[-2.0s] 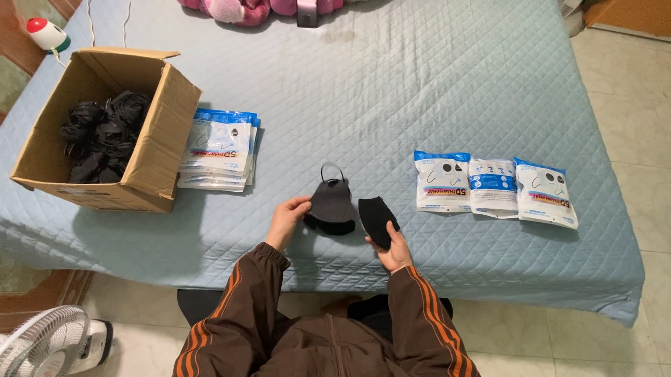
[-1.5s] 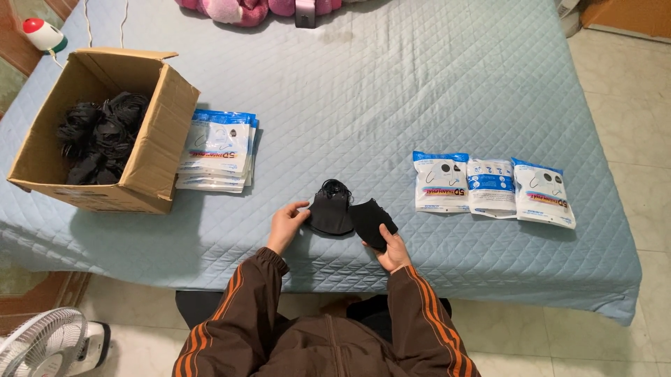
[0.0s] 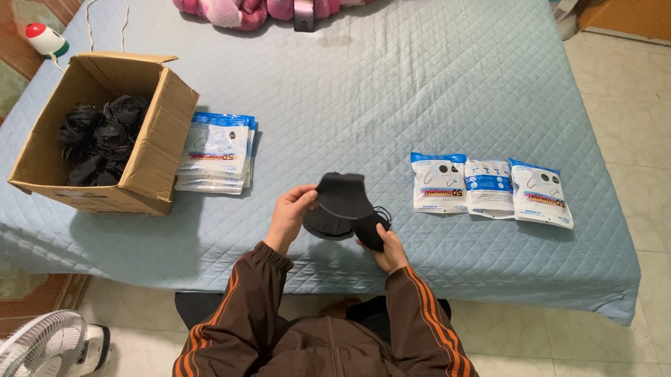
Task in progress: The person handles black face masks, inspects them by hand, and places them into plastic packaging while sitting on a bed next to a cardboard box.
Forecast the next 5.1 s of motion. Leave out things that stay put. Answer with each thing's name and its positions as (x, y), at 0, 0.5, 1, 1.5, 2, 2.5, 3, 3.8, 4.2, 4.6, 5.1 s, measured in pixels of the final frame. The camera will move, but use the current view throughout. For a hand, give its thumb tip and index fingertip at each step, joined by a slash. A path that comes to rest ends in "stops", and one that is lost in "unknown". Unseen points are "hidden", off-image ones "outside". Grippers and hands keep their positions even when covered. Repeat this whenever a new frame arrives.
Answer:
stack of black face masks: (326, 223) (326, 223) (326, 223) (326, 223) (326, 223) (318, 230) (253, 242) outside outside (84, 177) (47, 162)
black face mask: (343, 196) (330, 214) (324, 212) (324, 212) hidden hidden hidden hidden hidden hidden hidden
black face mask: (370, 230) (370, 226) (367, 227) (361, 233) (331, 205) hidden hidden hidden hidden hidden hidden
blue and white plastic mask pouch: (216, 148) (216, 148) (216, 148) (216, 148) (216, 148) (216, 148) (216, 148) (216, 148) (216, 148) (216, 148) (226, 138)
left hand: (315, 193)/(317, 185) (305, 214)/(307, 207) (302, 210)/(300, 201) (340, 228)/(343, 222) (310, 208)/(312, 200) (320, 221)/(309, 207) (319, 220)/(309, 217) (308, 251)/(301, 209) (267, 224)/(264, 210) (253, 202)/(245, 194) (248, 201)/(241, 193)
right hand: (378, 219)/(376, 235) (382, 220)/(375, 227) (376, 220)/(376, 235) (367, 228)/(363, 229) (382, 220)/(365, 212) (334, 229)/(349, 214) (328, 221)/(338, 220) (298, 239)/(297, 237) (256, 203)/(257, 198) (225, 167)/(226, 154) (244, 156)/(247, 158)

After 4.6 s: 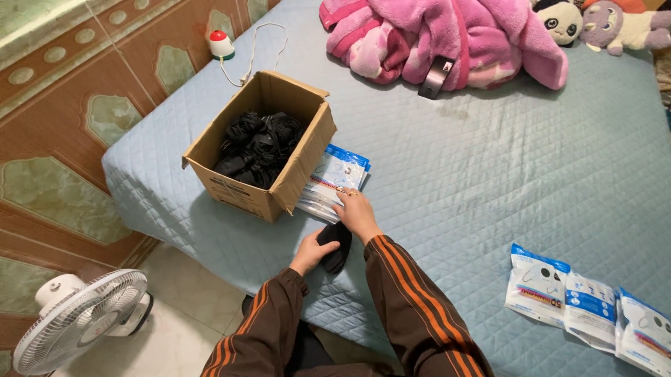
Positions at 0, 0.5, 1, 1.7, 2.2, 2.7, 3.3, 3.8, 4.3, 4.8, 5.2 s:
stack of black face masks: (334, 247) (331, 242) (337, 254) (399, 329) (388, 322) (404, 327) (413, 319) hidden hidden hidden hidden
blue and white plastic mask pouch: (335, 179) (338, 178) (400, 225) (409, 270) (415, 277) (419, 288) (414, 283) (409, 282) (415, 282) (429, 281) (463, 259)
left hand: (343, 246)/(336, 234) (340, 244)/(334, 233) (339, 249)/(332, 238) (387, 304)/(388, 275) (384, 301)/(378, 278) (390, 300)/(383, 287) (394, 296)/(393, 287) (391, 306)/(385, 287) (387, 278)/(393, 275) (410, 297)/(414, 302) (394, 292)/(404, 277)
right hand: (333, 207)/(336, 194) (347, 199)/(347, 201) (400, 251)/(404, 251) (398, 291)/(401, 276) (395, 293)/(399, 292) (397, 299)/(399, 299) (399, 305)/(401, 302) (403, 309)/(403, 305) (420, 322)/(447, 309) (437, 296)/(429, 294) (478, 275)/(472, 278)

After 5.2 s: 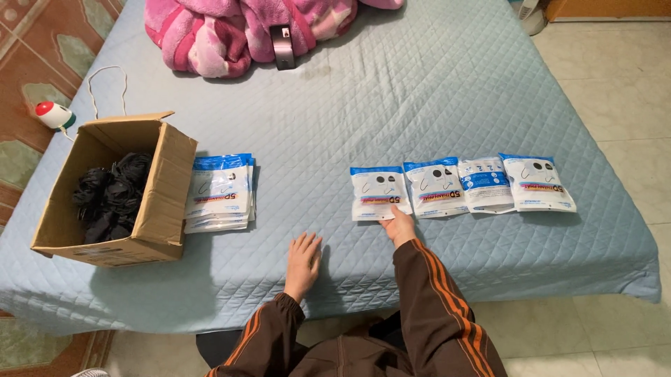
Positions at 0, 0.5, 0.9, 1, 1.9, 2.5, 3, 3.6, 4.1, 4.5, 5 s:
thick bundle of black face masks: hidden hidden hidden hidden hidden (108, 192) (104, 188) (54, 160) (179, 185) (296, 268) (320, 249)
left hand: (321, 253)/(322, 236) (319, 253)/(320, 236) (319, 273)/(311, 250) (311, 289)/(309, 257) (91, 212)/(89, 207) (97, 200)/(88, 175) (83, 197)/(85, 180) (34, 176)/(28, 168) (150, 203)/(154, 191) (277, 274)/(281, 261) (302, 269)/(299, 229)
right hand: (395, 199)/(396, 205) (395, 207)/(405, 207) (341, 250)/(343, 234) (324, 245)/(332, 224) (316, 240)/(325, 219) (314, 242)/(323, 221) (313, 241)/(322, 220) (313, 241)/(322, 219) (312, 238)/(321, 216) (320, 245)/(313, 232) (335, 259)/(329, 239)

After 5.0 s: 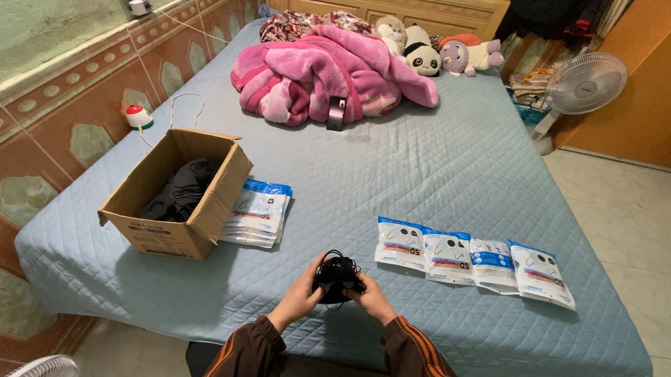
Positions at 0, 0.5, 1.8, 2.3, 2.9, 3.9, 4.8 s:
thick bundle of black face masks: (337, 279) (341, 276) (319, 286) (351, 300) (349, 312) (339, 308) (344, 297)
left hand: (318, 291)/(325, 253) (332, 286)/(330, 272) (308, 288)/(308, 278) (346, 325)/(356, 300) (341, 349)/(353, 309) (329, 316)/(327, 311) (332, 303)/(333, 280)
right hand: (346, 293)/(344, 274) (346, 291)/(356, 262) (361, 293)/(359, 286) (366, 284)/(347, 298) (351, 302)/(345, 310) (340, 311)/(339, 298) (351, 294)/(349, 283)

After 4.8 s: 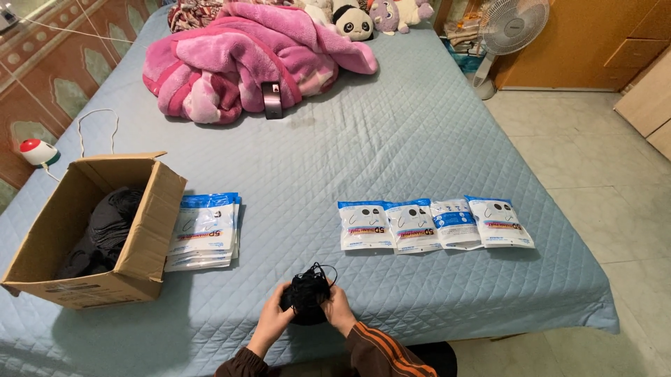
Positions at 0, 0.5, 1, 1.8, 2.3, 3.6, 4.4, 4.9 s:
thick bundle of black face masks: (307, 297) (305, 299) (313, 290) (293, 259) (327, 282) (337, 270) stops
black face mask: hidden hidden hidden hidden hidden (302, 248) (281, 267) (278, 269)
left hand: (296, 307)/(294, 283) (296, 308)/(287, 278) (298, 307)/(270, 282) (298, 289)/(296, 257) (320, 310)/(330, 284) (291, 265)/(289, 254) (274, 286)/(269, 268) (295, 295)/(291, 268)
right hand: (314, 293)/(310, 282) (313, 295)/(311, 283) (325, 287)/(317, 286) (328, 272)/(294, 298) (340, 273)/(323, 280) (341, 270)/(331, 270) (345, 268)/(334, 272) (344, 273)/(329, 272)

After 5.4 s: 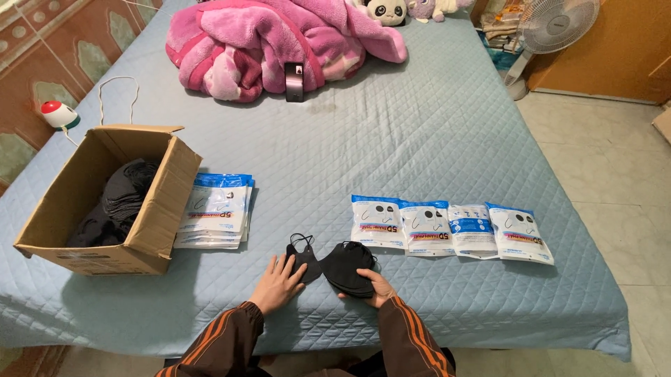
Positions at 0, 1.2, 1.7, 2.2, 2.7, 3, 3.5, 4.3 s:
black face mask: hidden hidden (320, 247) (299, 264) (300, 266) (300, 269) (297, 264) (297, 264)
left hand: (304, 285)/(304, 262) (326, 272)/(316, 260) (297, 258)/(297, 252) (282, 274)/(281, 263) (281, 276)/(281, 260) (284, 277)/(284, 263) (292, 283)/(288, 272) (330, 276)/(324, 258)

